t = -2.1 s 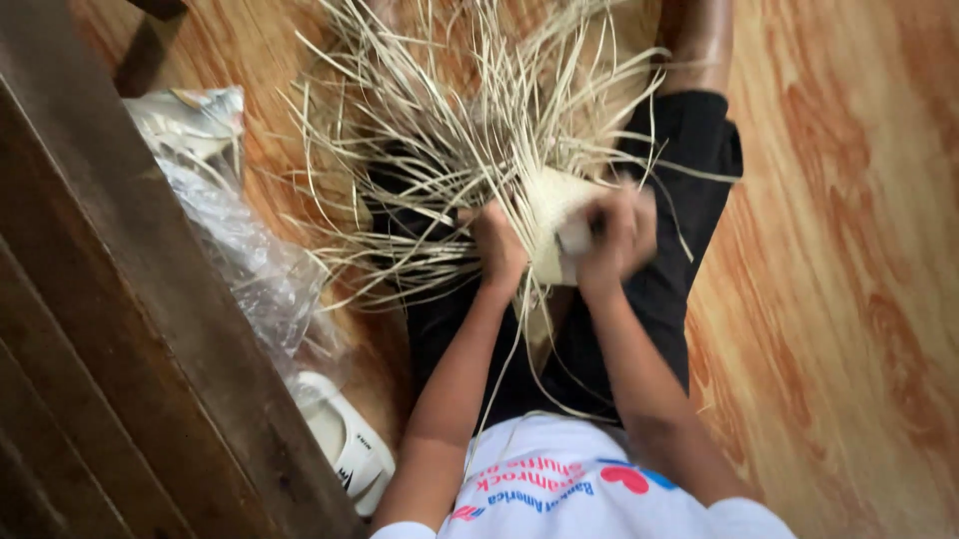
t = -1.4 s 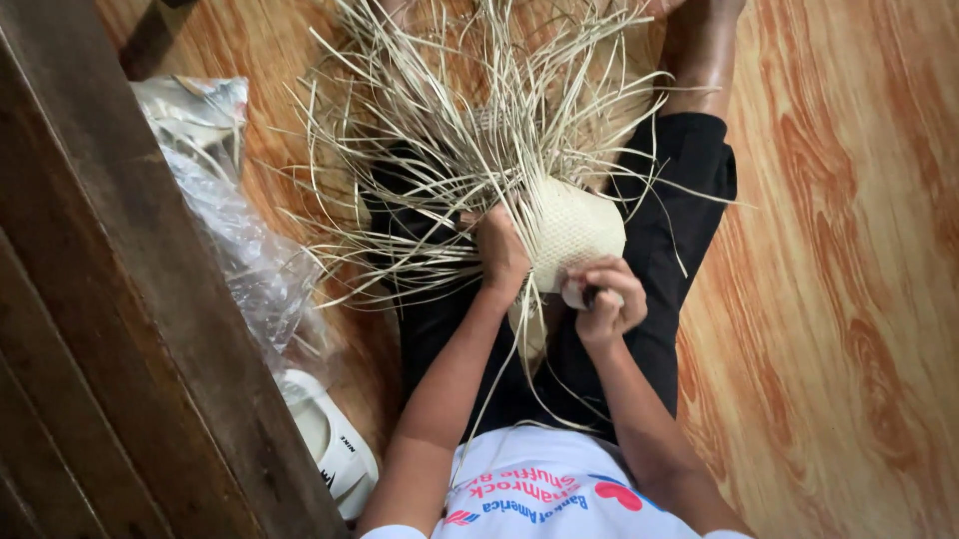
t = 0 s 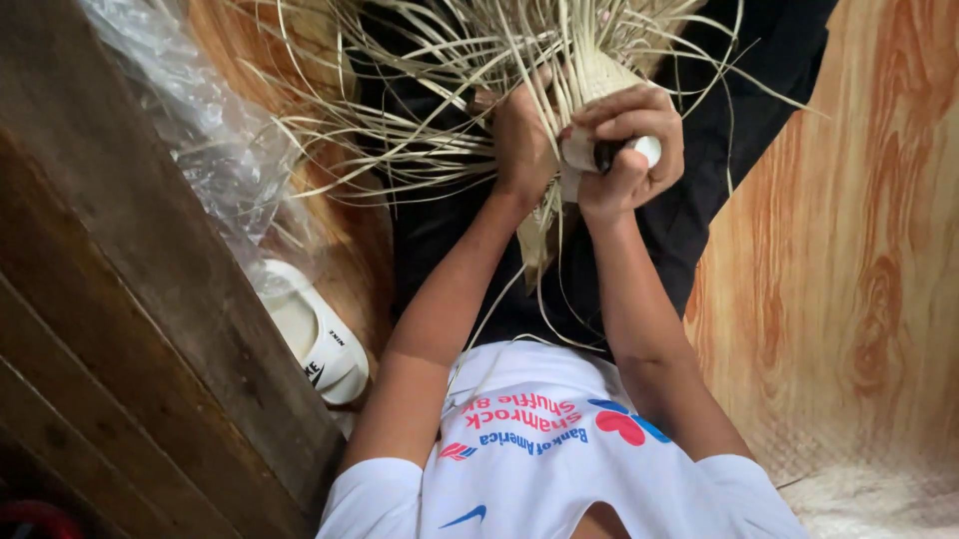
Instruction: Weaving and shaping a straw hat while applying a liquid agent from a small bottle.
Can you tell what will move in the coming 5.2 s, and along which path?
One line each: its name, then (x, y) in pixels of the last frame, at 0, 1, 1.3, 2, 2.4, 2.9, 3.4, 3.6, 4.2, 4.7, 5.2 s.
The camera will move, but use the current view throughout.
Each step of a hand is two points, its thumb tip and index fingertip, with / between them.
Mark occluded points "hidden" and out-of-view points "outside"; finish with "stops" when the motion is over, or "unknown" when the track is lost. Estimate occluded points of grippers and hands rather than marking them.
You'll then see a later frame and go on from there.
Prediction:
unfinished woven straw hat: (581, 93) (569, 124) (577, 134) (583, 129) (571, 129) (566, 142) (553, 97) (558, 128) (552, 137) (559, 139) (579, 145)
small dark bottle with white cap and label: (604, 153) (634, 113) (655, 143) (677, 156) (647, 92) (616, 71) (611, 114) (623, 188) (663, 154) (668, 145) (730, 196)
left hand: (566, 105)/(566, 79) (539, 103)/(547, 98) (542, 107)/(550, 101) (552, 86)/(552, 102) (555, 105)/(557, 111) (550, 112)/(546, 115) (548, 107)/(545, 115) (522, 110)/(523, 115) (520, 113)/(516, 105) (530, 114)/(530, 114) (544, 116)/(547, 101)
right hand: (636, 149)/(608, 134) (695, 65)/(657, 73) (717, 109)/(672, 117) (761, 105)/(698, 124) (712, 34)/(683, 31) (667, 19)/outside (624, 86)/(589, 89) (640, 176)/(610, 175) (713, 117)/(687, 114) (712, 102)/(694, 102) (803, 181)/(755, 177)

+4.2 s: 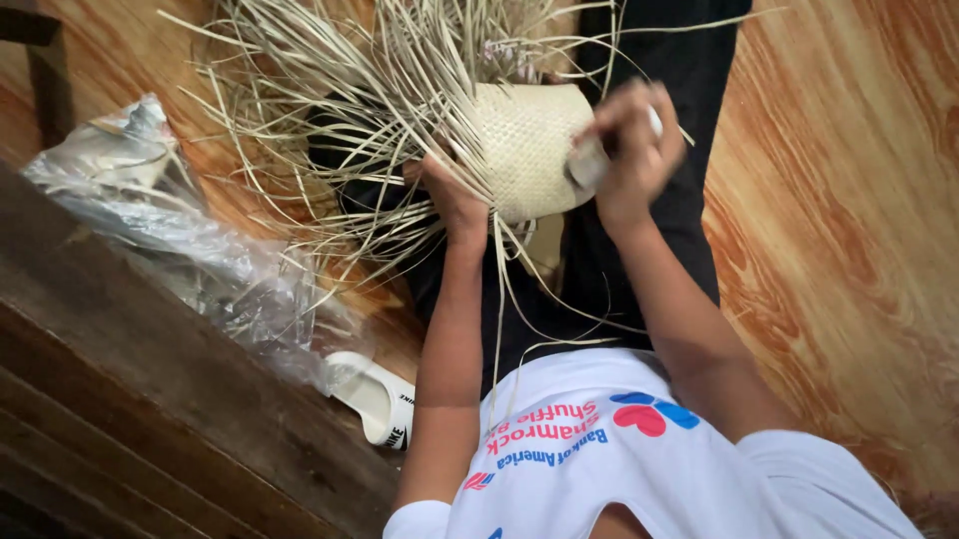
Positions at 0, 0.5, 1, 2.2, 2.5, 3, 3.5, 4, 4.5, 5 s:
unfinished woven straw hat: (509, 150) (520, 148) (537, 151) (535, 150) (536, 154) (544, 158) (535, 146) (533, 149) stops
small dark bottle with white cap and label: (601, 153) (604, 142) (682, 181) (687, 153) (687, 187) (757, 142) (720, 198) (718, 207) (679, 212) (644, 151)
left hand: (469, 137)/(469, 128) (481, 134)/(486, 131) (492, 135)/(495, 117) (486, 132)/(484, 119) (486, 133)/(493, 130) (499, 143)/(497, 131) (490, 127)/(484, 111) (489, 133)/(497, 137) (484, 134)/(490, 136) (494, 135)/(501, 134)
right hand: (640, 105)/(618, 105) (635, 89)/(620, 92) (754, 151)/(711, 153) (742, 123)/(712, 128) (745, 153)/(717, 163) (842, 123)/(796, 113) (796, 203)/(744, 180) (782, 234)/(757, 196) (720, 185)/(701, 192) (680, 104)/(663, 109)

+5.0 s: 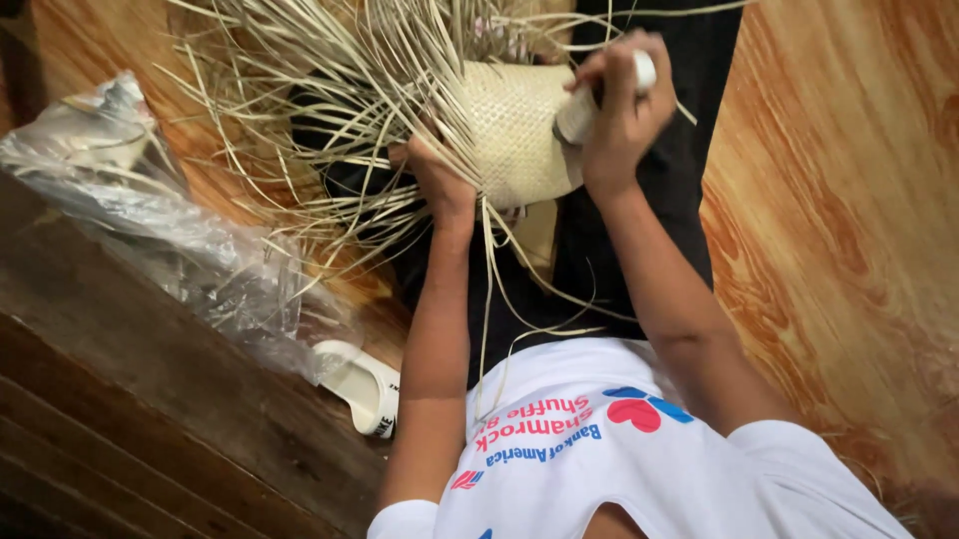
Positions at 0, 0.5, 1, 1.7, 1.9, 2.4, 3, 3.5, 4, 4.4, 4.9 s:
unfinished woven straw hat: (498, 132) (496, 124) (488, 126) (490, 124) (493, 120) (488, 118) (488, 120) (477, 91) (484, 111) (493, 124) (501, 117)
small dark bottle with white cap and label: (590, 106) (563, 37) (530, 39) (578, 125) (523, 39) (517, 63) (466, 45) (476, 109) (583, 156) (589, 173) (581, 193)
left hand: (453, 116)/(463, 114) (447, 105)/(461, 126) (448, 116)/(461, 117) (451, 113)/(461, 104) (458, 119)/(466, 107) (459, 101)/(468, 95) (441, 101)/(468, 127) (450, 100)/(463, 109) (447, 86)/(447, 67) (468, 113)/(465, 89) (473, 142)/(470, 115)
right hand: (617, 51)/(605, 60) outside (594, 19)/(580, 27) (600, 58)/(589, 85) outside outside outside (434, 88)/(446, 106) (552, 100)/(550, 80) (561, 123)/(557, 93) (560, 162)/(569, 114)

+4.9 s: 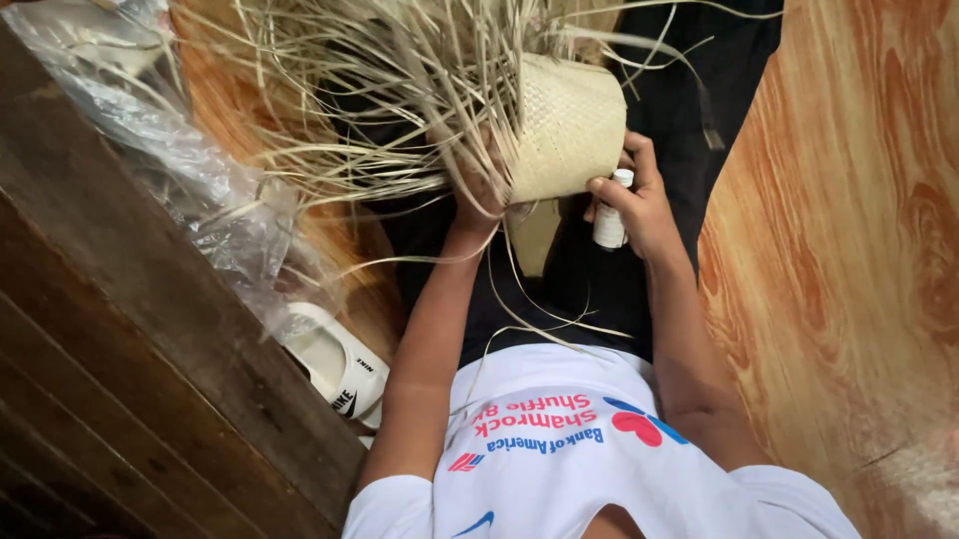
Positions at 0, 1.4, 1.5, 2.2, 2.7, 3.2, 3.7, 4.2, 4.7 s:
unfinished woven straw hat: (545, 126) (537, 127) (539, 126) (535, 119) (533, 119) (532, 114) (539, 108) (538, 122) (525, 128)
small dark bottle with white cap and label: (611, 214) (584, 88) (572, 68) (582, 60) (590, 61) (586, 60) (642, 97) (558, 31) (538, 32)
left hand: (511, 144)/(511, 118) (495, 118)/(484, 111) (486, 122)/(480, 127) (494, 120)/(440, 83) (484, 111)/(466, 88) (478, 94)/(507, 92) (499, 120)/(502, 85) (478, 119)/(502, 97) (484, 112)/(504, 94)
right hand: (596, 181)/(614, 137) (614, 16)/(615, 27) outside outside outside outside (711, 54)/(696, 53) outside outside

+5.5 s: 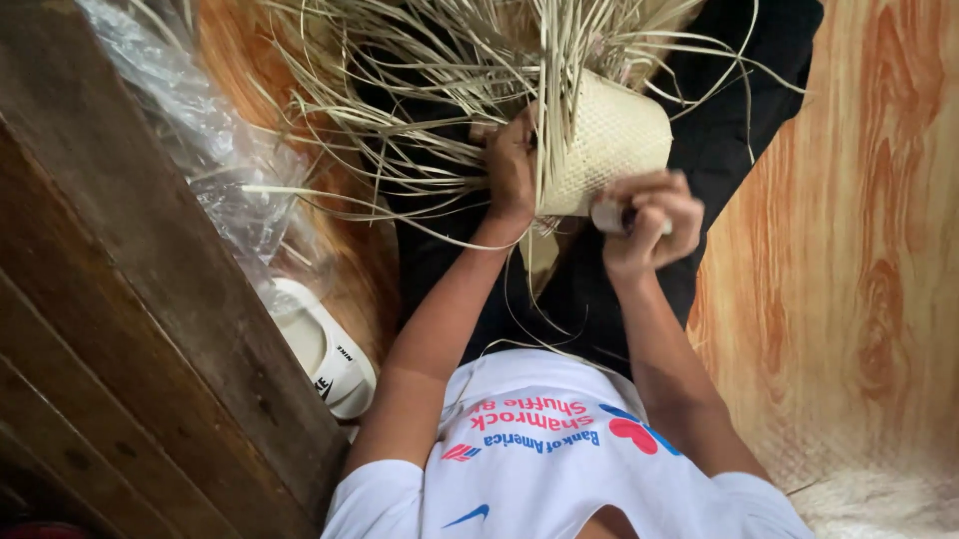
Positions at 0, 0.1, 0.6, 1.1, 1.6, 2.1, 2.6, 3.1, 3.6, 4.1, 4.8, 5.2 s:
unfinished woven straw hat: (590, 141) (582, 126) (592, 124) (568, 128) (565, 119) (562, 117) (559, 116) (558, 111) (565, 108) stops
small dark bottle with white cap and label: (620, 217) (608, 157) (590, 205) (625, 128) (618, 104) (613, 106) (609, 110) (606, 116) (599, 134) (598, 140) (596, 147) (589, 150)
left hand: (550, 136)/(566, 114) (556, 133)/(565, 100) (530, 105)/(559, 106) (538, 109)/(550, 108) (542, 97)/(552, 74) (544, 95)/(554, 68) (538, 87)/(554, 72) (536, 77)/(547, 57) (532, 86)/(546, 53) (525, 71)/(548, 60) (535, 81)/(546, 58) (543, 82)/(549, 62)
right hand: (653, 200)/(648, 203) (637, 127)/(657, 100) (601, 196)/(605, 191) (588, 134)/(607, 121) (582, 112)/(601, 96) (576, 118)/(594, 96) (567, 124)/(586, 94) (549, 134)/(585, 99) (556, 146)/(580, 104) (562, 151)/(576, 102) (563, 160)/(579, 92) (556, 164)/(571, 93)

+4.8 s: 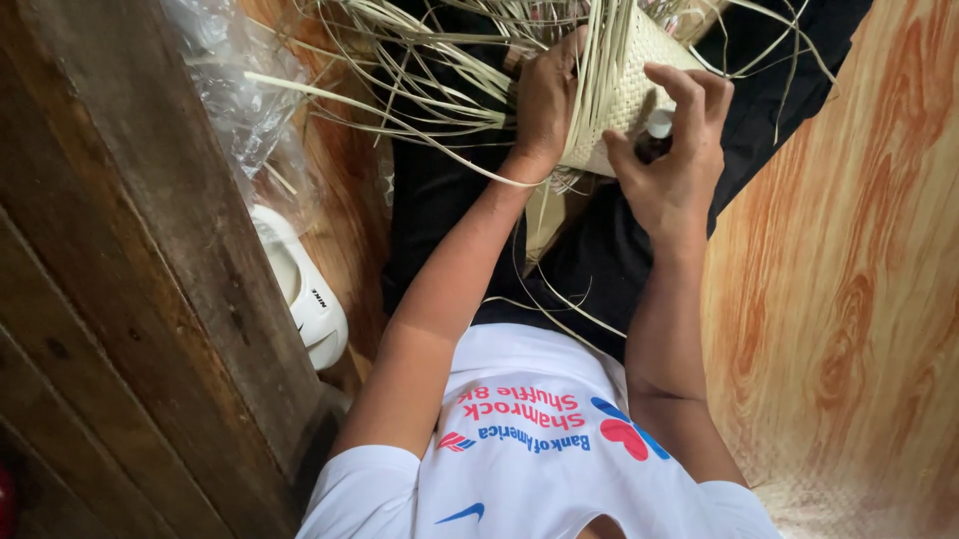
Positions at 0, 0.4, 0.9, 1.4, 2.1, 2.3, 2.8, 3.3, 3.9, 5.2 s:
unfinished woven straw hat: (623, 87) (625, 87) (630, 80) (640, 71) (640, 123) (651, 126) (649, 131) (652, 129) (639, 137) (657, 138)
small dark bottle with white cap and label: (655, 133) (647, 136) (642, 141) (636, 146) (698, 143) (700, 199) (696, 208) (673, 224) (695, 200) (780, 121)
left hand: (592, 55)/(607, 32) (600, 58)/(609, 37) (601, 58)/(612, 42) (597, 49)/(612, 60) (582, 91)/(588, 96) (601, 116)/(608, 112) (604, 112)/(605, 106) (583, 101)/(606, 118) (565, 111)/(574, 136) (335, 154)/(318, 139)
right hand: (612, 145)/(652, 69) (604, 148)/(643, 69) (608, 149)/(636, 73) (589, 160)/(627, 79) (751, 97)/(729, 112) (742, 189)/(723, 188) (753, 198)/(714, 196) (704, 217)/(702, 220) (741, 185)/(732, 190) (765, 79)/(874, 79)

